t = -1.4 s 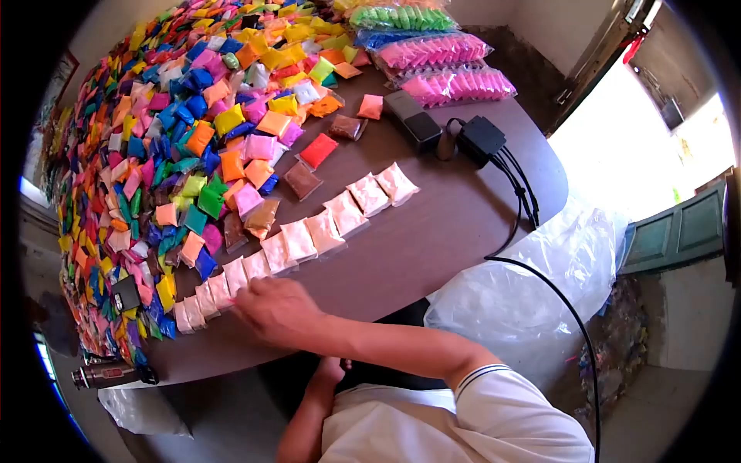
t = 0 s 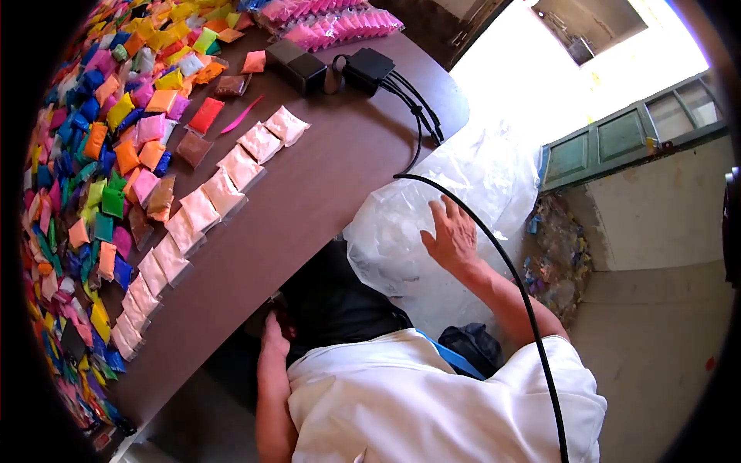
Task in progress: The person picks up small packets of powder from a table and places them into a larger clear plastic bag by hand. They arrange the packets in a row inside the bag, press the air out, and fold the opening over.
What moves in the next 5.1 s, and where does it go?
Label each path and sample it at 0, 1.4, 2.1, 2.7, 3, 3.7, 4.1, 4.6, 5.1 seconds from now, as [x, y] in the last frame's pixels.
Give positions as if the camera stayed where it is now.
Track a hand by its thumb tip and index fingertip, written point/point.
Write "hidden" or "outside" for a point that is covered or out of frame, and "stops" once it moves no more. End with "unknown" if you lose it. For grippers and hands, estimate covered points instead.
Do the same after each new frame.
clear plastic bag: hidden [329, 312] [273, 343] [243, 326] [242, 327] [241, 330] [230, 305] [224, 299] [228, 284]
left hand: [273, 302]/[281, 313] [271, 309]/[280, 314] [238, 366]/[270, 364] [222, 362]/[244, 371] [216, 364]/[240, 371] [213, 360]/[230, 367] [214, 348]/[232, 350] [210, 351]/[228, 357] [208, 358]/[226, 362]
right hand: [426, 233]/[432, 206] [418, 308]/[373, 319] [323, 347]/[273, 330] [361, 301]/[280, 260] [299, 285]/[290, 275] [289, 271]/[273, 268] [262, 231]/[265, 195] [269, 360]/[231, 347] [252, 327]/[228, 322]

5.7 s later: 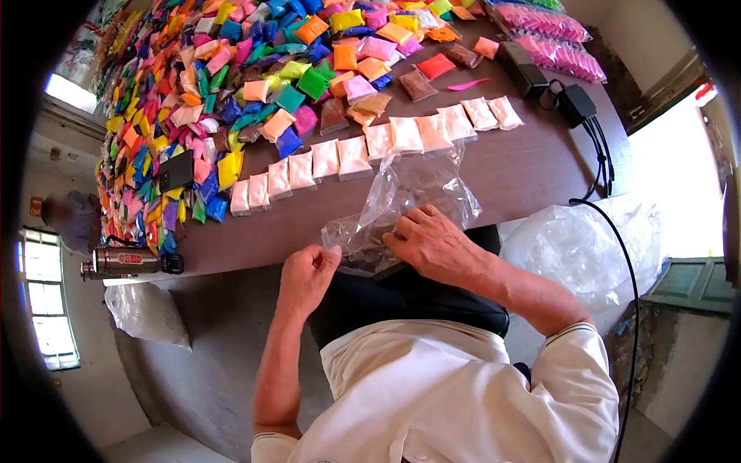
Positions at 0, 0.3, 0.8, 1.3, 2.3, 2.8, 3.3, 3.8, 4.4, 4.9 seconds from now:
clear plastic bag: [405, 203] [404, 201] [403, 191] [402, 188] [403, 215] [407, 190] [408, 188] [392, 194] [383, 188] [376, 183]
left hand: [338, 248]/[325, 265] [329, 227]/[316, 237] [325, 218]/[317, 227] [320, 222]/[312, 235] [317, 219]/[312, 228] [321, 221]/[315, 231] [324, 217]/[312, 215] [308, 221]/[300, 213] [308, 229]/[306, 223] [308, 229]/[305, 228]
right hand: [405, 249]/[389, 234] [406, 250]/[392, 238] [367, 258]/[366, 237] [353, 238]/[346, 227] [432, 228]/[423, 220] [357, 228]/[353, 222] [359, 235]/[341, 220] [366, 240]/[368, 236] [502, 272]/[483, 268] [516, 119]/[521, 102]

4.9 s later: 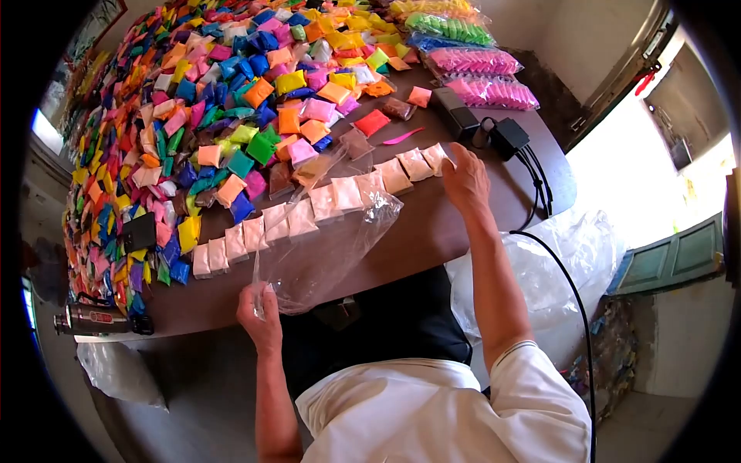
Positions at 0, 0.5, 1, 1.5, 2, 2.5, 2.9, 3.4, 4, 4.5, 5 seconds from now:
pale peach powder packet: [437, 159] [438, 150] [415, 153] [425, 160] [432, 195] [433, 196] [354, 253] [295, 274] [292, 291] [275, 292] [280, 292]
pale peach powder packet: [415, 164] [415, 164] [406, 158] [418, 154] [427, 202] [427, 202] [347, 266] [292, 281] [298, 292] [283, 294] [293, 291]
right hand: [449, 163]/[453, 146] [446, 159]/[439, 145] [426, 173]/[414, 148] [433, 157]/[431, 151] [434, 195]/[441, 184] [431, 196]/[446, 180] [364, 270]/[367, 228] [293, 288]/[302, 271] [300, 311]/[293, 273] [284, 304]/[292, 288] [364, 219]/[356, 212]

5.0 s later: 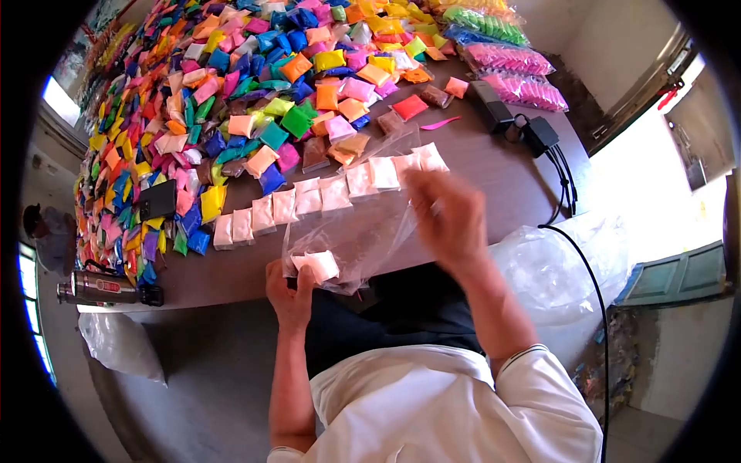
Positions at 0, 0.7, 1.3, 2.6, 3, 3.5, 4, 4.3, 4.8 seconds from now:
pale peach powder packet: [430, 159] [427, 151] [409, 164] [451, 150] [396, 209] [345, 246] [341, 248] [342, 255] [342, 256]
pale peach powder packet: [405, 168] [405, 168] [405, 168] [445, 160] [380, 224] [337, 256] [333, 256] [331, 262] [330, 263]
right hand: [414, 194]/[407, 186] [437, 162]/[432, 144] [415, 183]/[402, 164] [446, 152]/[456, 136] [387, 233]/[397, 193] [340, 271]/[346, 226] [333, 278]/[343, 232] [337, 279]/[345, 236] [347, 275]/[354, 249]

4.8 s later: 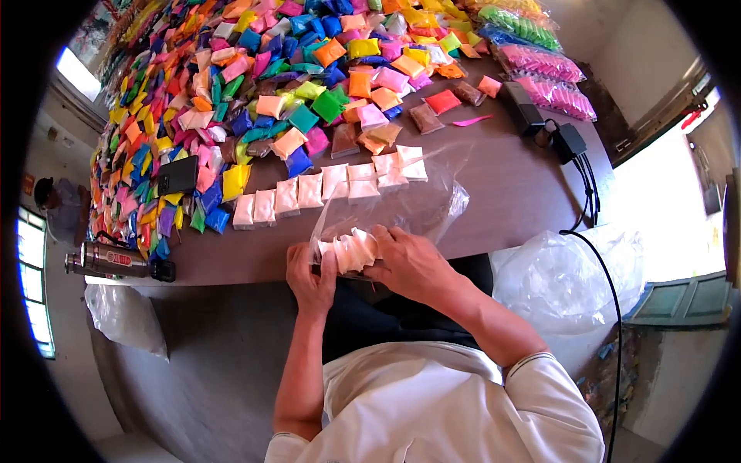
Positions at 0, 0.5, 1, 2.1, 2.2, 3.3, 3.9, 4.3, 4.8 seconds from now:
clear plastic bag: [391, 211] [382, 221] [388, 220] [390, 236] [391, 235] [392, 232] [394, 234] [387, 229] [388, 224]
pale peach powder packet: [411, 163] [411, 163] [411, 163] [412, 155] [410, 152] [428, 155] [490, 134] [449, 232] [397, 240]
pale peach powder packet: [388, 170] [388, 170] [388, 170] [388, 170] [388, 170] [420, 164] [484, 138] [431, 238] [385, 245]
right hand: [370, 265]/[380, 239] [410, 211]/[407, 200] [432, 132]/[430, 126] [417, 176]/[399, 137] [416, 174]/[400, 136] [427, 184]/[419, 139] [476, 150]/[471, 132] [437, 250]/[426, 221] [390, 250]/[408, 231]

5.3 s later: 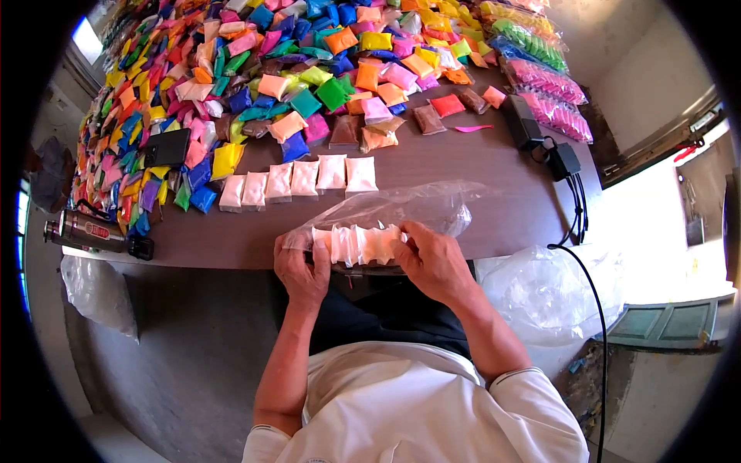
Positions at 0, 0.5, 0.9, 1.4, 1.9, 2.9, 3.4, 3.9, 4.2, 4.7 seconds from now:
pale peach powder packet: [393, 241] [391, 241] [395, 239] [395, 240] [405, 235] [409, 231] [407, 231] [408, 232] [409, 231] [403, 236]
pale peach powder packet: [361, 175] [361, 175] [361, 175] [357, 173] [356, 172] [423, 124] [440, 207] [441, 208] [441, 210] [447, 209]
pale peach powder packet: [331, 172] [331, 172] [331, 172] [331, 172] [331, 172] [399, 133] [429, 214] [429, 212] [430, 215] [430, 220]
right hand: [398, 242]/[405, 235] [403, 243]/[412, 245] [420, 218]/[414, 210] [347, 167]/[352, 154] [364, 186]/[358, 159] [395, 163]/[394, 131] [427, 222]/[440, 205] [429, 218]/[432, 222] [427, 222]/[434, 217] [433, 210]/[429, 219]

